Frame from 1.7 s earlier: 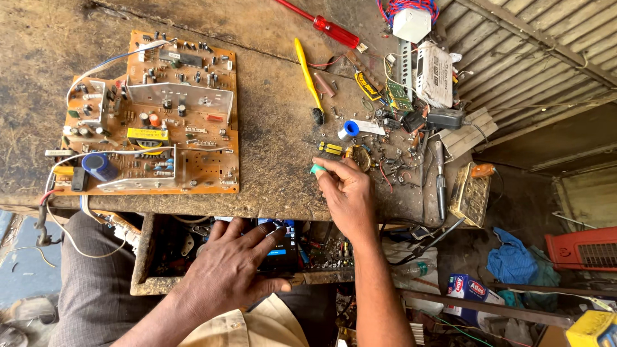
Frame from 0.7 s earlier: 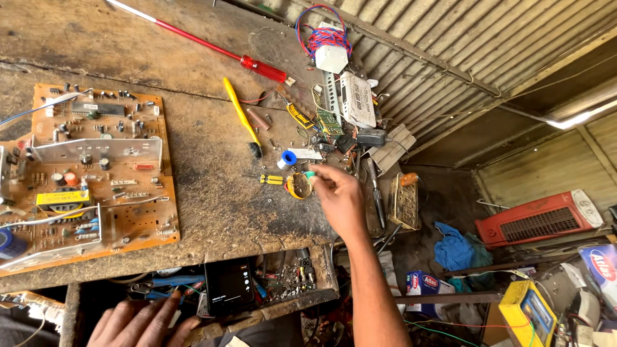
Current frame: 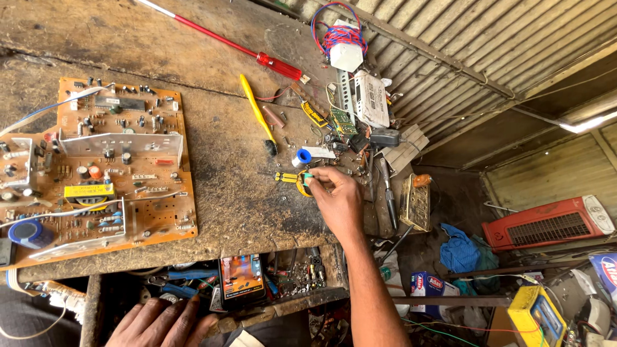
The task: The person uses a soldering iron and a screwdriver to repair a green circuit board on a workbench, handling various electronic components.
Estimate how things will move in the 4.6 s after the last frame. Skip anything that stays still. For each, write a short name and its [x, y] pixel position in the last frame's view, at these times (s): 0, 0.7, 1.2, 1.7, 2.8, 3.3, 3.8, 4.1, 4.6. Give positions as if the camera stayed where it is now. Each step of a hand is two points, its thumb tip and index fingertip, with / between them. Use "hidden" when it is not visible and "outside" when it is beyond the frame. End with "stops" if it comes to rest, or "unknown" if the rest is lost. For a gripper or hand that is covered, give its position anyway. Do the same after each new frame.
small green component: [308, 178] [307, 177] [305, 177] [317, 169] [187, 217] [181, 202] [193, 218] [198, 222] [200, 224]
soldering iron: [389, 193] [389, 193] [389, 193] [389, 193] [381, 189] [411, 189] [360, 247] [321, 256] [315, 255]
left hand: [207, 315]/[191, 296] [205, 316]/[190, 297] [209, 320]/[194, 297] [207, 315]/[197, 286] [180, 231]/[182, 223] [179, 218]/[182, 198] [187, 228]/[194, 216] [192, 234]/[196, 221] [195, 235]/[200, 220]
right hand: [309, 179]/[311, 172] [312, 180]/[309, 167] [311, 179]/[304, 167] [320, 175]/[320, 160] [385, 202]/[397, 201] [411, 200]/[426, 200] [387, 265]/[381, 246] [347, 270]/[348, 253] [336, 268]/[339, 254]

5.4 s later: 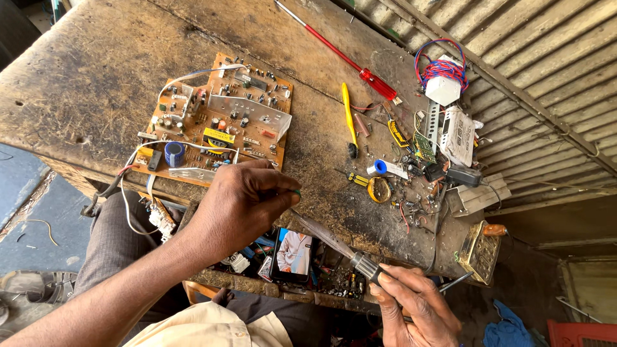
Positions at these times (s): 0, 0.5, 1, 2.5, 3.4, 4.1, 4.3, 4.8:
large green and orange circuit board: [225, 121] [225, 121] [225, 121] [225, 121] [233, 126] [237, 150] [240, 161] [258, 136]
small green component: [296, 194] [295, 188] [295, 192] [151, 202] hidden hidden hidden hidden
soldering iron: [363, 265] [379, 263] [377, 262] [470, 227] [457, 231] stops
left hand: [293, 199]/[296, 190] [290, 195]/[293, 189] [291, 197]/[291, 191] [184, 204]/[173, 187] [225, 206]/[222, 164] [211, 215]/[201, 169] [199, 220]/[172, 156] [162, 127]/[168, 120]
right hand: [376, 288]/[383, 273] [396, 288]/[400, 272] [387, 284]/[395, 270] [466, 237]/[478, 241] [308, 103]/[295, 70] [322, 129]/[322, 99] [344, 137]/[335, 116] [373, 118]/[370, 101]

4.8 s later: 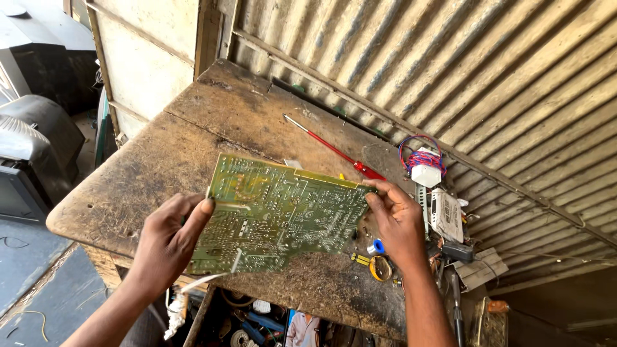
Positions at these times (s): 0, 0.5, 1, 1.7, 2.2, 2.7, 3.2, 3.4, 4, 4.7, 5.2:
large green and orange circuit board: [278, 214] [281, 223] [258, 221] [252, 226] [258, 223] [257, 222] [264, 225] [272, 227] stops
small yellow screwdriver: [361, 259] [361, 259] [361, 259] [395, 254] [395, 263] [393, 261] [415, 262] [397, 252] [319, 209] [313, 206] [310, 209]
left hand: [209, 209]/[208, 203] [223, 199]/[209, 231] [215, 192]/[206, 210] [205, 176]/[201, 193] [215, 178]/[214, 198] [214, 179]/[214, 197] [214, 179]/[209, 198] [221, 181]/[210, 202] [223, 179]/[214, 197] stops
right hand: [368, 197]/[364, 184] [350, 203]/[347, 191] [385, 222]/[387, 211] [391, 260]/[396, 250] [391, 267]/[398, 259] [389, 266]/[396, 257] [408, 264]/[416, 258] [395, 254]/[402, 247] [310, 212]/[318, 200] [302, 209]/[309, 197] [301, 210]/[307, 199]

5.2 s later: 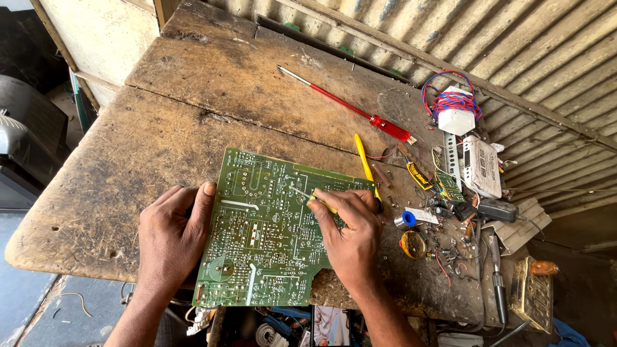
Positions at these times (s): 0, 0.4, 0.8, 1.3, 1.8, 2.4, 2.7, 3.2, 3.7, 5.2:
large green and orange circuit board: [282, 227] [282, 226] [282, 227] [283, 226] [282, 226] [283, 226] [284, 226] [257, 224] [272, 224] [284, 231]
soldering iron: [498, 280] [498, 280] [498, 280] [498, 280] [498, 280] [498, 280] [498, 280] [498, 280] [501, 282] [388, 225]
small yellow screwdriver: [323, 202] [322, 209] [321, 214] [319, 218] [312, 210] [311, 210] [349, 226] [410, 261] stops
left hand: [209, 186]/[206, 206] [210, 185]/[205, 203] [210, 185]/[204, 204] [211, 185]/[206, 202] [211, 186]/[207, 201] [211, 186]/[204, 205] [207, 185]/[201, 206] [196, 187]/[200, 203] [201, 180]/[200, 200] [210, 191]/[203, 208]
right hand: [312, 205]/[318, 192] [311, 212]/[316, 199] [310, 216]/[317, 205] [306, 221]/[311, 211] [305, 220]/[308, 212] [305, 219]/[309, 211] [341, 225]/[348, 219] [437, 272]/[451, 264] [500, 311]/[516, 309] [417, 242]/[421, 225]

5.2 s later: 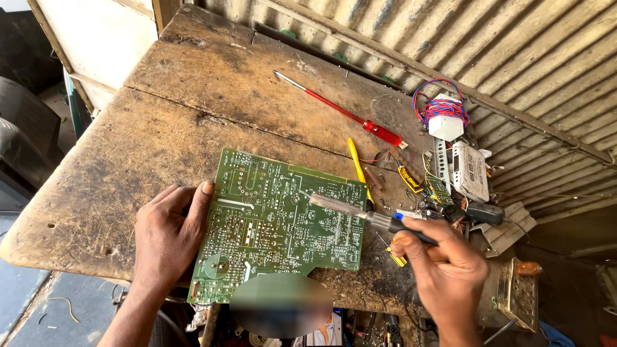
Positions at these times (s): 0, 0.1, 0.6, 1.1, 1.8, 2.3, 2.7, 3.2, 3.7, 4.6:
soldering iron: [379, 220] [374, 222] [363, 225] [359, 226] [362, 226] [366, 224] [363, 225] [365, 223] [365, 223] [412, 229]
right hand: [405, 236]/[410, 220] [397, 238]/[402, 221] [384, 242]/[389, 224] [378, 245]/[384, 229] [383, 241]/[388, 224] [387, 237]/[390, 220] [384, 241]/[390, 227] [386, 237]/[390, 220] [388, 228]/[384, 219] [448, 244]/[436, 234]

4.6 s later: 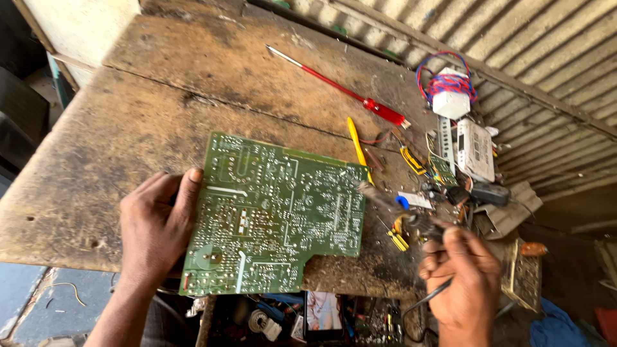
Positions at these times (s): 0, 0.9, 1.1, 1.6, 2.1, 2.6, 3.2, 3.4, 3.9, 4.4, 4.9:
soldering iron: [416, 221] [363, 219] [359, 218] [354, 224] [350, 226] [348, 227] [346, 227] [352, 228] [367, 214] [362, 211] [362, 209]
left hand: [196, 174]/[192, 192] [201, 183]/[195, 198] [201, 184]/[195, 199] [202, 185]/[197, 193] stops
right hand: [454, 236]/[441, 226] [383, 239]/[391, 221] [378, 238]/[386, 220] [367, 245]/[374, 231] [365, 248]/[368, 238] [365, 252]/[367, 242] [361, 250]/[363, 244] [366, 253]/[373, 244] [390, 227]/[395, 214] [386, 222]/[388, 211] [387, 218]/[385, 209]

